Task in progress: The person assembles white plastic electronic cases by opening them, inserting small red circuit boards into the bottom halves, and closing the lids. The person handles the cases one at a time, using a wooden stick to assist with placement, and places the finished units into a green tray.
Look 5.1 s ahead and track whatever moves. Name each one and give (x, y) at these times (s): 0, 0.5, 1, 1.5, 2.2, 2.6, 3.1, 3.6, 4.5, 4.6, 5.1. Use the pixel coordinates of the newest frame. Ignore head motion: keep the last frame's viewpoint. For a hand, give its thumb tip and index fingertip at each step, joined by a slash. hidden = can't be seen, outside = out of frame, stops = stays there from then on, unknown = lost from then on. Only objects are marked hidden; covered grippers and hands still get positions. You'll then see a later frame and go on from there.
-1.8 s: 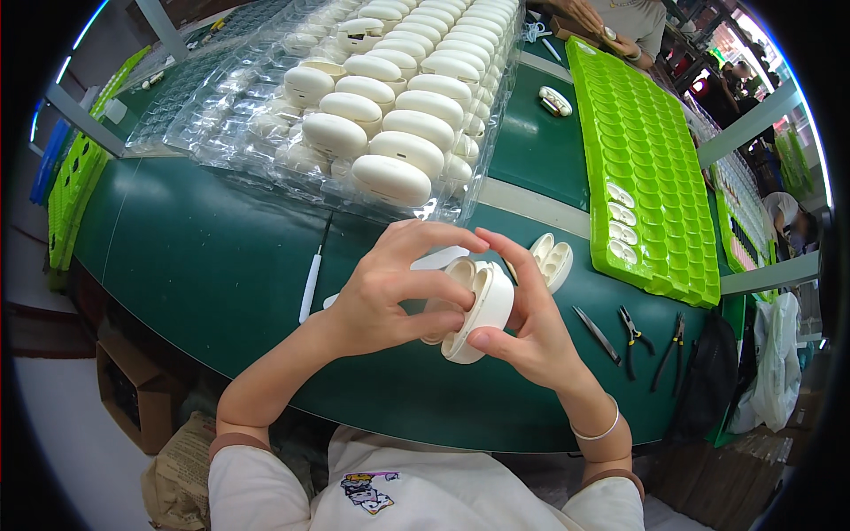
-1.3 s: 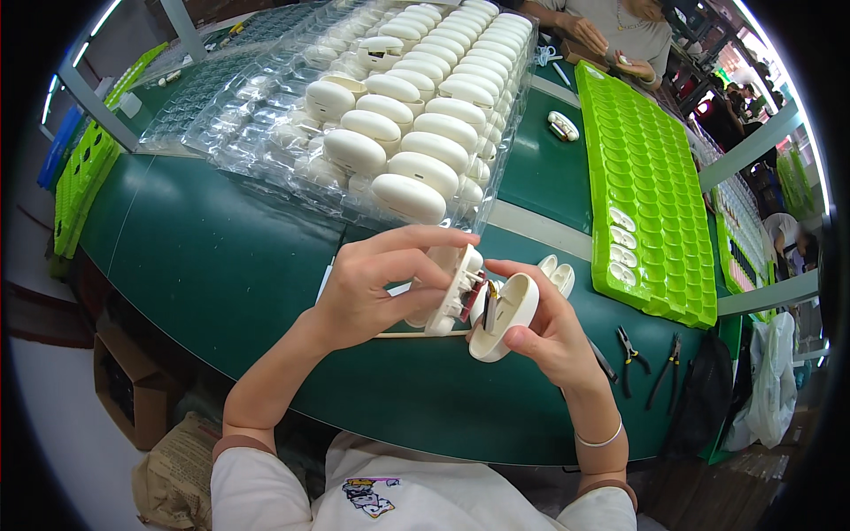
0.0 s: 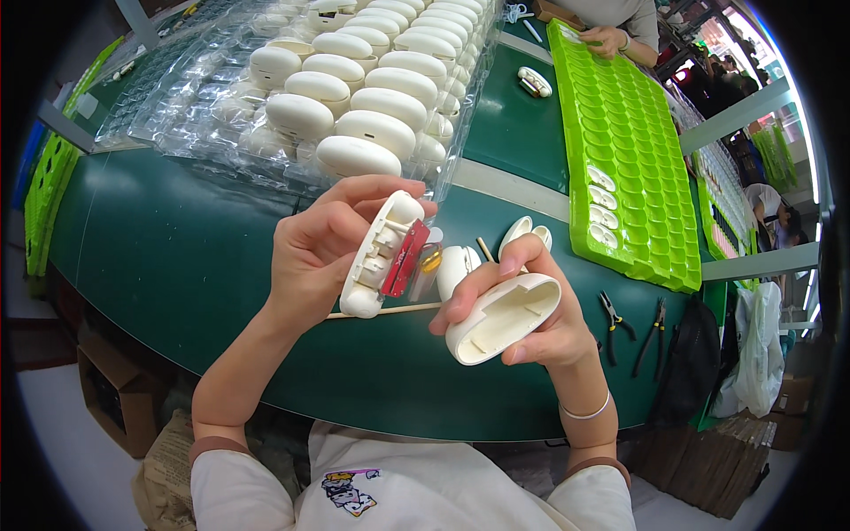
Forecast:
white hollow case shell: (503, 319) (511, 287) (525, 262) (542, 223) (596, 74) (601, 80) (596, 80) (596, 85) (586, 76) (586, 74) (603, 74)
white lidded case insert with red circuit board: (385, 255) (384, 251) (383, 256) (390, 258) (542, 78) (555, 88) (552, 90) (558, 97) (555, 93) (550, 93) (551, 99)
left hand: (390, 258)/(376, 261) (390, 253)/(380, 256) (389, 256)/(378, 261) (401, 264)/(375, 264) (543, 77)/(536, 71) (557, 85)/(550, 81) (553, 89)/(545, 85) (555, 93)/(549, 86) (556, 92)/(547, 84) (552, 94)/(544, 83) (546, 97)/(540, 90)
right hand: (504, 367)/(508, 268) (510, 324)/(512, 243) (521, 290)/(521, 221) (540, 227)/(540, 199) (592, 70)/(602, 72) (595, 71)/(605, 73) (583, 69)/(595, 72) (576, 71)/(588, 74) (570, 71)/(581, 69) (568, 69)/(582, 66) (580, 74)/(608, 66)

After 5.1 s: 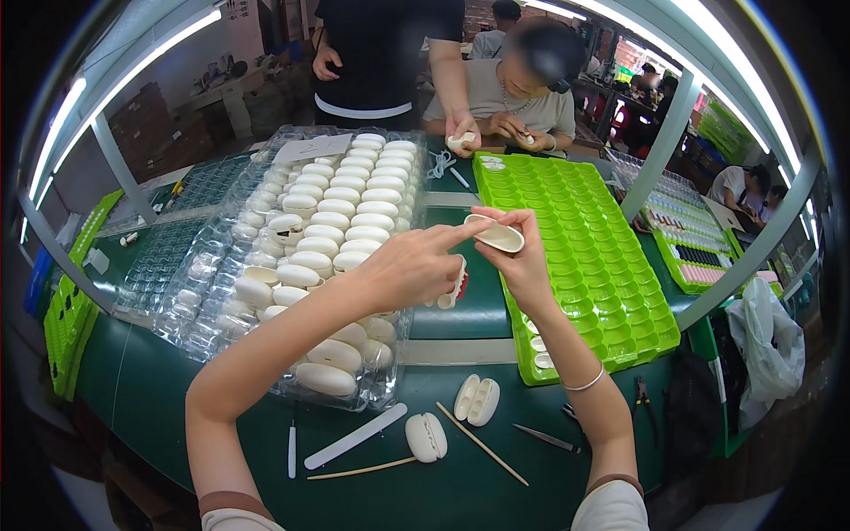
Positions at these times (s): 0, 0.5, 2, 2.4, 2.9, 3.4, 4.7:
white hollow case shell: (495, 235) (490, 299) (486, 350) (476, 375) (472, 371) (471, 364) (483, 326)
white lidded case insert with red circuit board: (454, 284) (463, 379) (443, 370) (440, 372) (436, 374) (432, 376) (427, 388)
left hand: (450, 283)/(444, 281) (444, 399)/(442, 393) (448, 381)/(450, 373) (457, 387)/(459, 388) (452, 386)/(452, 385) (455, 382)/(458, 375) (455, 464)/(448, 450)
right hand: (477, 245)/(498, 225) (469, 313)/(496, 287) (467, 363)/(484, 338) (453, 384)/(460, 361) (449, 384)/(458, 360) (445, 377)/(458, 351) (473, 342)/(486, 313)

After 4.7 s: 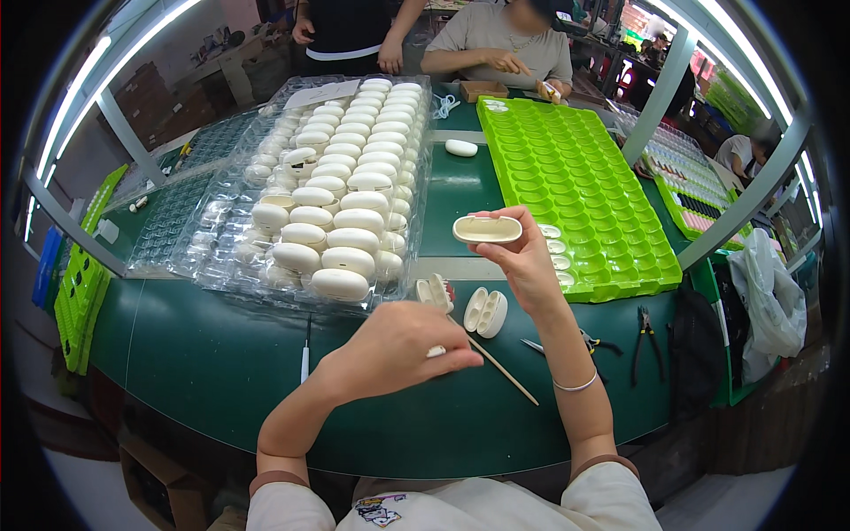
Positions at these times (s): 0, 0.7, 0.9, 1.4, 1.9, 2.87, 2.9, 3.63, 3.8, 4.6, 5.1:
white hollow case shell: (487, 230) (455, 265) (444, 267) (444, 267) (442, 266) (427, 250) (418, 243) (169, 238) (173, 240) (204, 208) hidden
left hand: (465, 361)/(457, 346) (443, 292)/(427, 273) (443, 296)/(422, 283) (443, 293)/(422, 282) (438, 293)/(423, 283) (422, 278)/(407, 264) (414, 272)/(398, 258) (170, 251)/(168, 246) (171, 248)/(169, 246) (203, 212)/(207, 202) (209, 221)/(216, 215)
right hand: (478, 245)/(490, 218) (455, 265)/(456, 254) (462, 248)/(444, 260) (461, 248)/(440, 256) (459, 250)/(441, 258) (472, 232)/(472, 283) (478, 236)/(475, 283) (363, 457)/(348, 448) (364, 450)/(348, 441) stops

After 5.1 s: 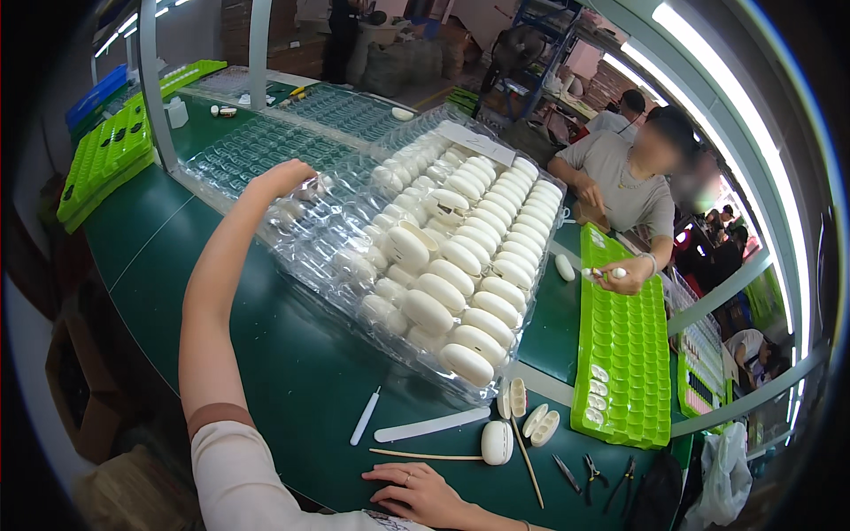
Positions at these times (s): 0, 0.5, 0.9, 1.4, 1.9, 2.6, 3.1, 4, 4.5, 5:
white lidded case insert with red circuit board: (511, 398) (511, 398) (511, 398) (511, 398) (511, 398) (526, 398) (578, 425) (568, 446) (571, 436) (575, 446)
left hand: (313, 184)/(322, 182) (307, 183)/(315, 182) (308, 180)/(317, 179) (316, 172)/(314, 153) (383, 223)/(392, 194) (510, 409)/(519, 405) (549, 448)/(562, 410) (559, 455)/(569, 437) (554, 447)/(573, 436) (559, 452)/(589, 430)

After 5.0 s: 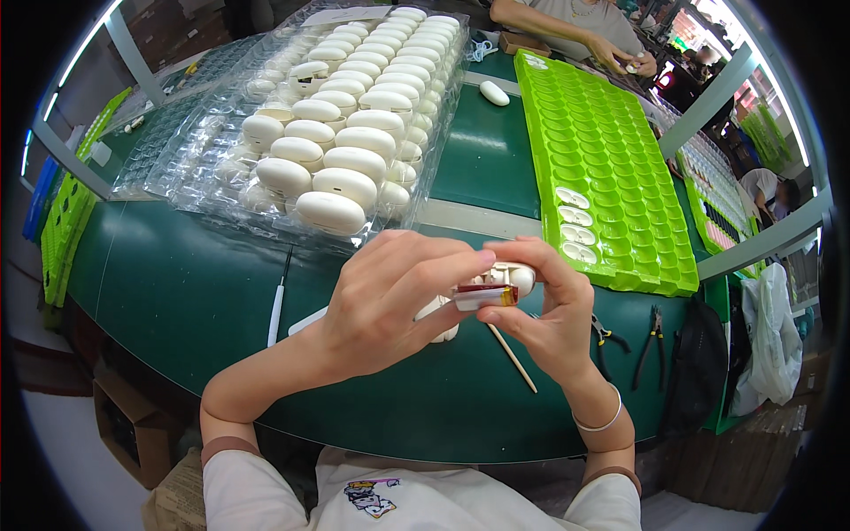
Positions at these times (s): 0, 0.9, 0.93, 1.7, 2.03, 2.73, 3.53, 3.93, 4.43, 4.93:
white lidded case insert with red circuit board: (491, 284) (491, 297) (492, 297) (479, 289) (484, 285) (472, 264) (490, 131) (495, 137) stops
white hollow case shell: (433, 319) (433, 319) (433, 319) (433, 319) (433, 319) (433, 319) (433, 319) (437, 298) (444, 268) (436, 223)
white lidded case insert with red circuit board: (452, 331) (452, 331) (452, 331) (452, 331) (452, 331) (452, 331) (452, 331) (458, 298) (463, 285) (434, 319)
left hand: (470, 299)/(481, 246) (458, 313)/(463, 317) (457, 312)/(457, 314) (460, 351)/(443, 241) (456, 339)/(449, 240) (460, 321)/(440, 233) (426, 318)/(455, 294) (440, 318)/(463, 293) (443, 290)/(449, 255) (438, 231)/(447, 189)
right hand: (474, 321)/(496, 245) (480, 350)/(509, 231) (479, 352)/(513, 231) (477, 344)/(512, 215) (473, 332)/(513, 212) (476, 318)/(510, 212) (494, 131)/(502, 129) (511, 153)/(518, 142) (477, 279)/(471, 248) (456, 322)/(446, 302)

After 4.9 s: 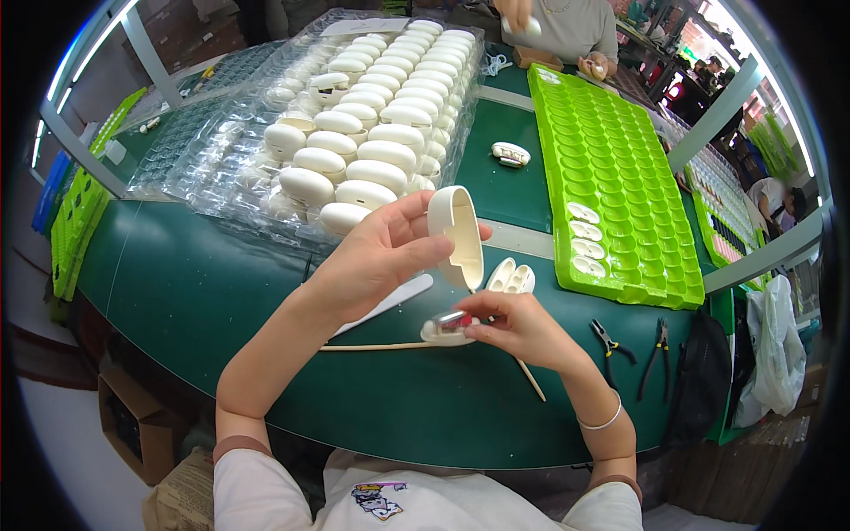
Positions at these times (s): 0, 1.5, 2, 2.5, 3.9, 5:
white hollow case shell: (456, 238) (499, 316) (512, 308) (510, 308) (497, 316) (511, 279)
white lidded case insert with red circuit board: (449, 328) hidden (461, 341) stops
left hand: (459, 246)/(466, 205) (485, 361)/(474, 283) (474, 337)/(465, 314) (482, 336)/(487, 319) (468, 366)/(463, 311) (462, 232)/(486, 237)
right hand: (470, 331)/(460, 312) (499, 355)/(529, 300) (511, 344)/(544, 291) (512, 341)/(542, 292) (497, 356)/(520, 287) (538, 296)/(542, 243)

